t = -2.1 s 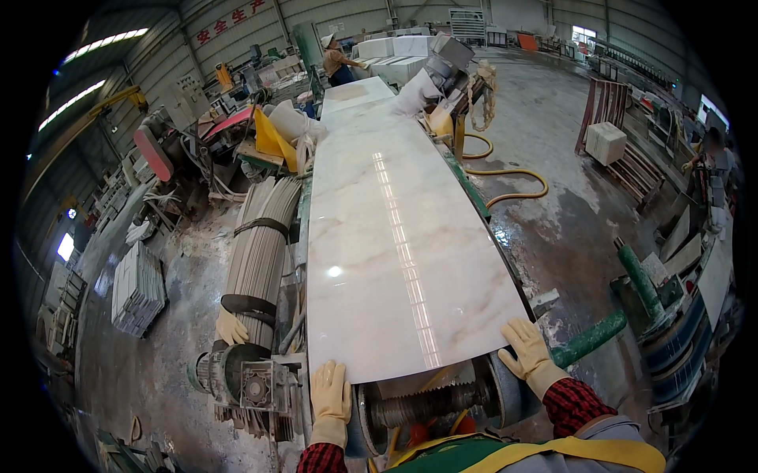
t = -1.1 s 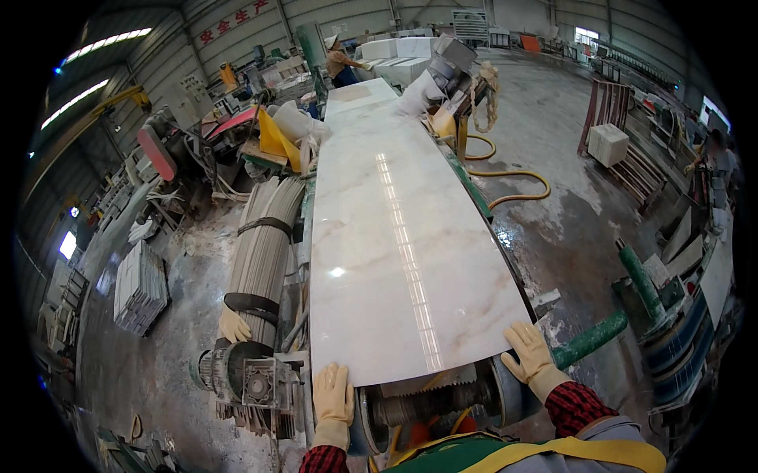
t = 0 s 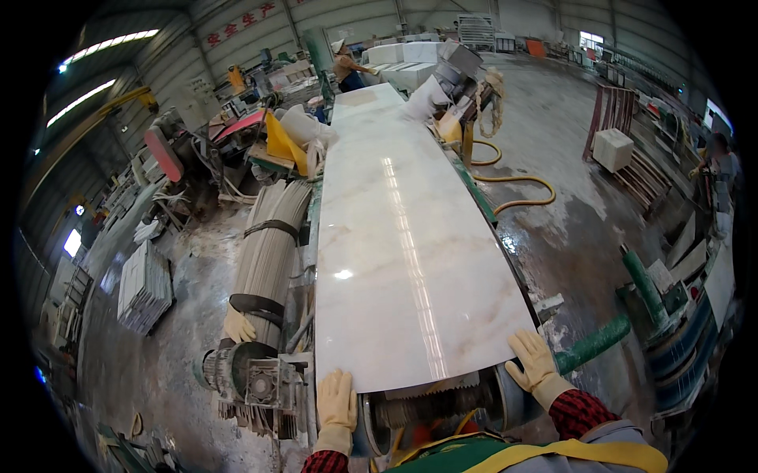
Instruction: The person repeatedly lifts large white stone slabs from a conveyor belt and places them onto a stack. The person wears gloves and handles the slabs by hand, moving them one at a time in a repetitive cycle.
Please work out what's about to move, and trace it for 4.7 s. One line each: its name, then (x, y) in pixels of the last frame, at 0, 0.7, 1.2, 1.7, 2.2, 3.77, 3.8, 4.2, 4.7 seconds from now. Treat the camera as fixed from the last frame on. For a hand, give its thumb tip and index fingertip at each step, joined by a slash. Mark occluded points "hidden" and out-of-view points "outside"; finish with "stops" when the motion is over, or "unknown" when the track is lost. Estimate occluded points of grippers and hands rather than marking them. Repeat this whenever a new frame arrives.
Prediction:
white marble slab: (419, 312) (414, 303) (409, 305) (409, 307) (410, 311) (419, 316) (418, 317) (416, 325) (422, 348)
left hand: (353, 394)/(348, 377) (362, 392)/(353, 375) (362, 395)/(352, 378) (363, 397)/(353, 381) (363, 399)/(353, 383) (364, 410)/(353, 392) stops

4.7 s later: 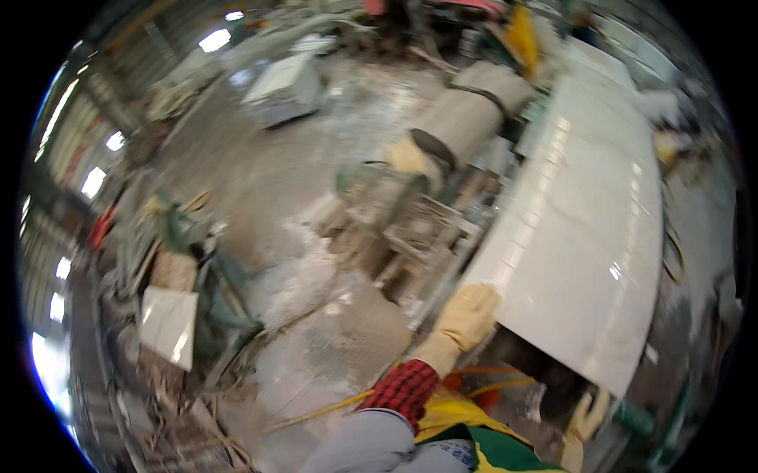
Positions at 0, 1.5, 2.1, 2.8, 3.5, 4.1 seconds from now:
white marble slab: (574, 302) (551, 364) (556, 379) (651, 447) outside hidden
left hand: (495, 318)/(501, 298) (504, 281)/(519, 258) (539, 302)/(533, 285) (647, 393)/(638, 381) outside/(620, 464) outside/(623, 471)
right hand: (590, 401)/(602, 389) (519, 414)/(504, 407) (501, 404)/(497, 393) (608, 469)/(611, 460) outside unknown

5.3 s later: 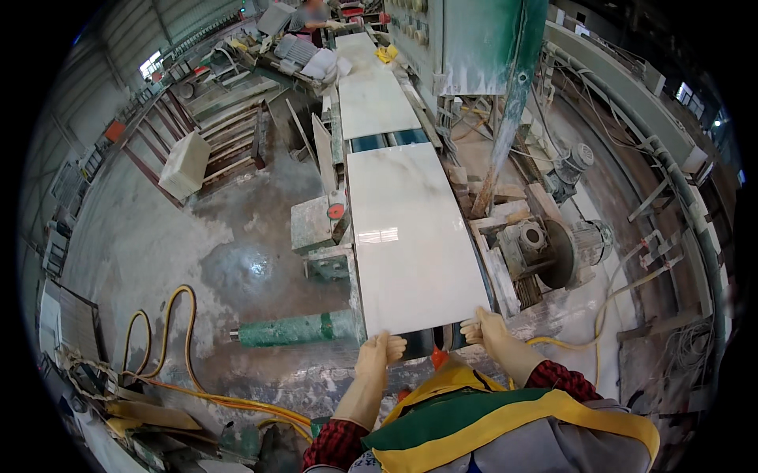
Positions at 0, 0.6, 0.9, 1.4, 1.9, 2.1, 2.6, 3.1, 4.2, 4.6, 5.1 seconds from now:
white marble slab: (410, 231) (403, 200) (410, 195) (382, 225) stops
left hand: (384, 330)/(396, 337) (377, 294)/(388, 299) (377, 285)/(389, 292) (305, 384)/(311, 385) outside outside outside outside outside outside outside
right hand: (479, 305)/(464, 324) (468, 270)/(457, 286) (465, 264)/(454, 280) (459, 299)/(447, 318) (442, 362)/(442, 373) (436, 390)/(435, 400) (415, 447)/(419, 452) outside outside outside outside

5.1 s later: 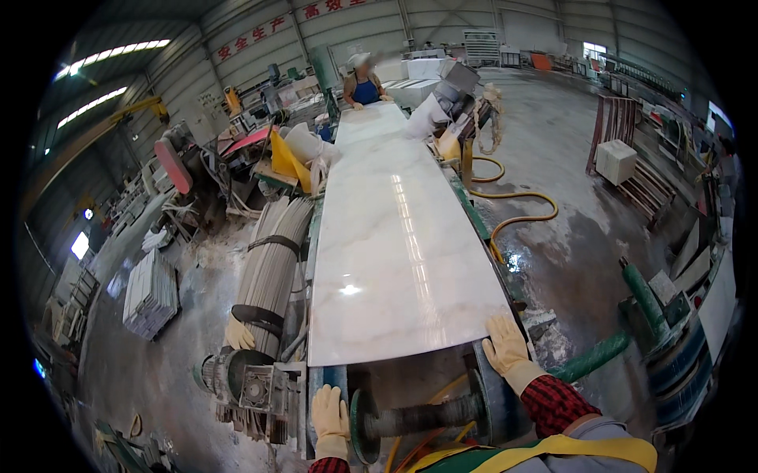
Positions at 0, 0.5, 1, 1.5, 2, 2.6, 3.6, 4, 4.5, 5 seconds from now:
left hand: (343, 403)/(337, 390) (346, 406)/(339, 395) (334, 371)/(329, 359) (340, 374)/(331, 359) (339, 380)/(330, 363) (341, 382)/(332, 364) (341, 384)/(332, 368) stops
right hand: (487, 341)/(491, 321) (495, 341)/(494, 325) (494, 345)/(496, 329) (493, 351)/(493, 335) (493, 350)/(493, 335) (495, 351)/(496, 335) (496, 357)/(497, 339) (497, 357)/(498, 341) stops

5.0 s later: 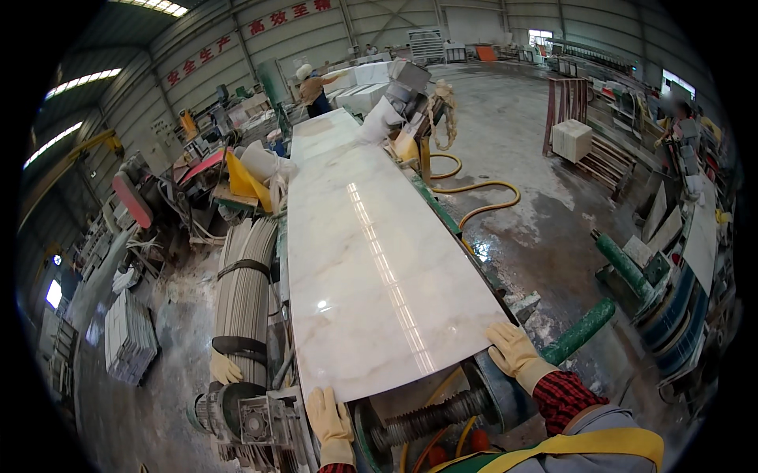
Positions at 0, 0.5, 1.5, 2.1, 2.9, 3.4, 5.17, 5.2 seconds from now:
white marble slab: (386, 316) (389, 317) (389, 321) (390, 323) (390, 327) (390, 329) (394, 337) (394, 337)
left hand: (340, 406)/(328, 390) (341, 408)/(328, 392) (341, 411)/(328, 397) (341, 414)/(329, 398) (342, 417)/(329, 403) (342, 419)/(330, 405) (344, 426)/(333, 411) (344, 426)/(333, 411)
right hand: (491, 351)/(489, 334) (494, 351)/(491, 336) (495, 354)/(493, 339) (497, 356)/(495, 342) (498, 359)/(496, 344) (499, 362)/(497, 345) (503, 368)/(501, 352) (503, 368)/(501, 352)

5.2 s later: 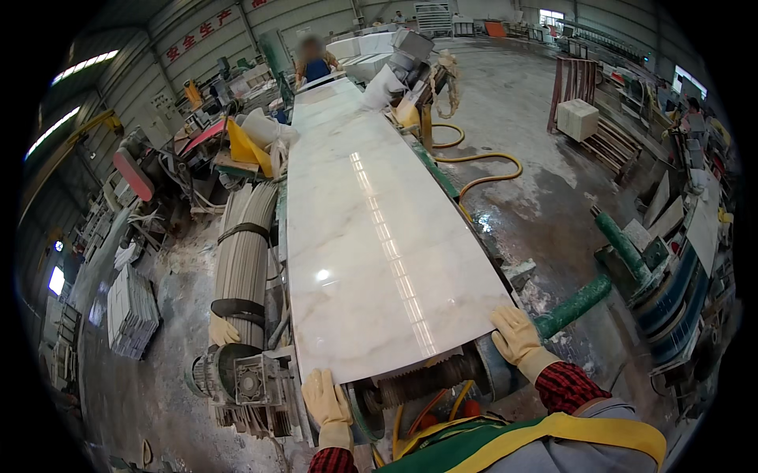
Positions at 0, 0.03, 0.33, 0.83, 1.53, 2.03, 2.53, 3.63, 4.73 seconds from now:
white marble slab: (388, 297) (389, 297) (390, 298) (390, 300) (391, 303) (395, 310) (398, 311) (451, 367) (661, 313)
left hand: (338, 387)/(327, 372) (337, 387)/(327, 372) (338, 389)/(327, 373) (340, 391)/(328, 377) (341, 395)/(329, 379) (340, 394)/(329, 380) (346, 399)/(336, 385) (370, 365)/(353, 358) (630, 300)/(613, 308)
right hand: (496, 334)/(495, 318) (496, 334)/(495, 318) (497, 336)/(495, 319) (498, 338)/(496, 321) (499, 341)/(498, 323) (498, 343)/(497, 329) (426, 350)/(422, 350) (453, 412)/(441, 410) (683, 326)/(679, 323)

